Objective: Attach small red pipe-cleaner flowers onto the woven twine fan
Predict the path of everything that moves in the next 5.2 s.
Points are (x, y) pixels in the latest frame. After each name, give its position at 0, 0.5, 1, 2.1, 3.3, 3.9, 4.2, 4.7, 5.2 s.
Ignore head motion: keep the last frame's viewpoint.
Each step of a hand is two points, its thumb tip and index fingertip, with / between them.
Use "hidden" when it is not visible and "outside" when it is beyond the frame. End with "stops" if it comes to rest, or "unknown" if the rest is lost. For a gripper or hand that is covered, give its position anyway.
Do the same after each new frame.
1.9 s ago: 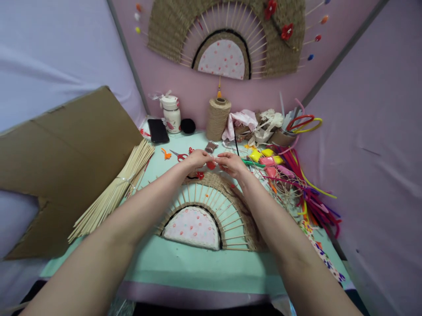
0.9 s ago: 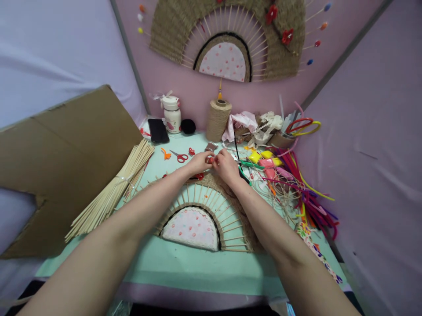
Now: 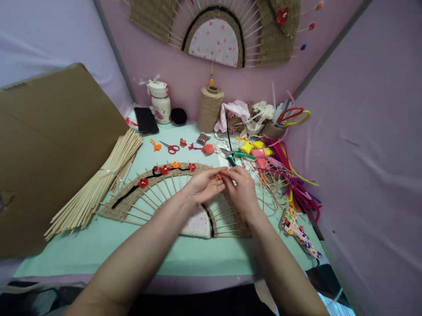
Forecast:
small red clay piece: (220, 177) (224, 178) (222, 180) (227, 192) hidden (211, 178) stops
left hand: (222, 170)/(226, 168) (220, 170)/(223, 171) (223, 181)/(222, 179) (231, 189)/(230, 197) (214, 175)/(214, 183) (211, 177)/(213, 175) (211, 176)/(212, 176) (209, 177)/(211, 170) (187, 165)/(215, 164)
right hand: (224, 176)/(217, 173) (230, 179)/(222, 175) (228, 185)/(226, 180) (233, 196)/(228, 191) (226, 158)/(224, 159) (228, 161)/(225, 160) (230, 163)/(230, 165) (221, 170)/(215, 164) (202, 212)/(207, 175)

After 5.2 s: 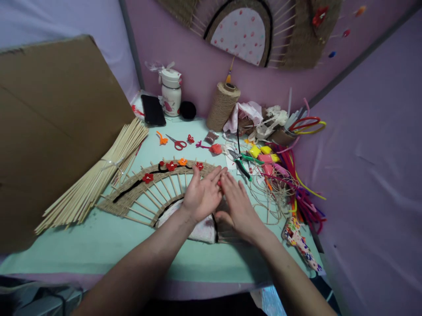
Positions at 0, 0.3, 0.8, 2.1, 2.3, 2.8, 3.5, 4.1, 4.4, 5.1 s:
small red clay piece: (219, 183) hidden hidden (209, 202) (212, 197) hidden hidden (220, 196) (217, 204) (240, 179)
left hand: (197, 165)/(226, 166) (194, 165)/(222, 165) (190, 166)/(218, 164) (199, 174)/(226, 172) (196, 170)/(228, 168) (193, 168)/(224, 165) (193, 168)/(225, 165) (200, 170)/(228, 170) (201, 170)/(230, 170) (195, 166)/(213, 169)
right hand: (209, 216)/(218, 177) (206, 251)/(208, 188) (194, 256)/(198, 194) (211, 252)/(217, 178) (225, 233)/(225, 186) (207, 240)/(210, 197) (208, 240)/(210, 195) (229, 207)/(230, 181) (226, 202)/(223, 197) (243, 178)/(240, 171)

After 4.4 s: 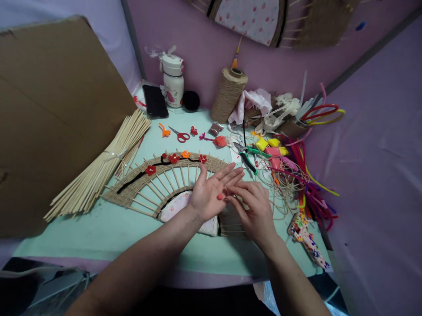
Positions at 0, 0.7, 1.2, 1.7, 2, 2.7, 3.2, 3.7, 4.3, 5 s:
small red clay piece: (221, 197) (246, 172) (240, 175) (237, 183) (238, 183) (240, 186) (240, 188) (236, 183) (234, 181) hidden
left hand: (205, 161)/(235, 163) (198, 158)/(217, 161) (207, 160)/(218, 164) (238, 181)/(235, 181) (241, 185)/(238, 182) (243, 190)/(239, 185) (243, 187)/(239, 185) (240, 185)/(236, 182) (233, 179)/(233, 178) (222, 170)/(229, 167)
right hand: (230, 196)/(227, 191) (248, 171)/(245, 164) (245, 176)/(241, 165) (238, 185)/(243, 172) (240, 188)/(244, 178) (242, 190)/(244, 192) (257, 162)/(255, 164) (240, 156)/(238, 157) (243, 156)/(238, 154) (224, 194)/(228, 170)

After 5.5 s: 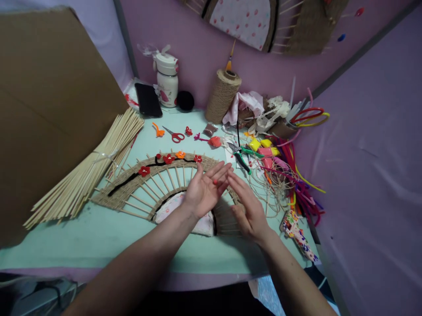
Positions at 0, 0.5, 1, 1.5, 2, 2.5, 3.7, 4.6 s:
small red clay piece: hidden hidden hidden hidden (231, 166) (229, 169) stops
left hand: (200, 161)/(224, 161) (190, 160)/(222, 158) (197, 161)/(228, 163) (201, 163)/(228, 165) (198, 163)/(204, 164) (201, 164)/(205, 165) (204, 166)/(208, 168) (206, 166)/(209, 169)
right hand: (228, 207)/(227, 178) (207, 233)/(209, 187) (203, 226)/(209, 181) (221, 203)/(211, 193) (234, 170)/(230, 157) (232, 173)/(227, 161) (246, 170)/(238, 171) (232, 171)/(231, 172)

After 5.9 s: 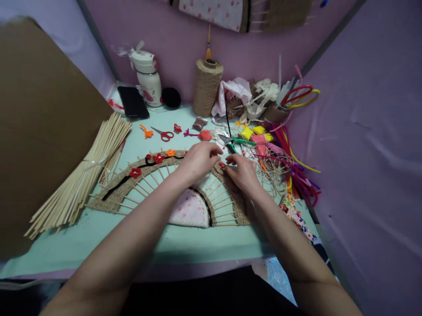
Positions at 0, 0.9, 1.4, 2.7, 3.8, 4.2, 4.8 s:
left hand: (220, 159)/(224, 157) (221, 165)/(221, 167) (218, 164)/(220, 165) (216, 162)/(228, 151) (191, 158)/(196, 154) (198, 160)/(201, 157) (200, 140)/(203, 137)
right hand: (228, 167)/(226, 162) (226, 165)/(224, 167) (228, 165)/(225, 164) (233, 169)/(225, 162) (232, 141)/(228, 141) (222, 146)/(221, 148) (221, 128)/(218, 132)

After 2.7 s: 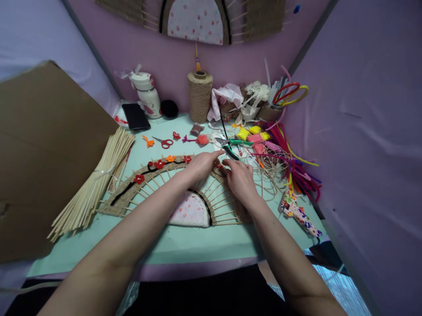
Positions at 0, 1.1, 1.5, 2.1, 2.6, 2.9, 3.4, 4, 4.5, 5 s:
red clay in clear plastic packet: (202, 140) (202, 140) (202, 140) (200, 140) (200, 141) (197, 139) (203, 141) (205, 141) (199, 141) (195, 146)
small red clay piece: hidden hidden hidden hidden hidden hidden hidden hidden (212, 138) (215, 151)
left hand: (213, 163)/(224, 152) (186, 161)/(192, 157) (193, 163)/(196, 159) (196, 144)/(199, 141) (202, 147)/(198, 143) (200, 141)/(199, 141) (206, 143)/(206, 141) (207, 143)/(207, 145) (200, 146)/(200, 146) (204, 146)/(212, 146)
right hand: (229, 169)/(221, 163) (227, 142)/(224, 143) (219, 148)/(218, 150) (216, 131)/(214, 135) (203, 138)/(205, 139) (205, 134)/(205, 134) (214, 136)/(210, 138) (207, 140)/(207, 141) (211, 140)/(214, 142) (219, 150)/(215, 151)

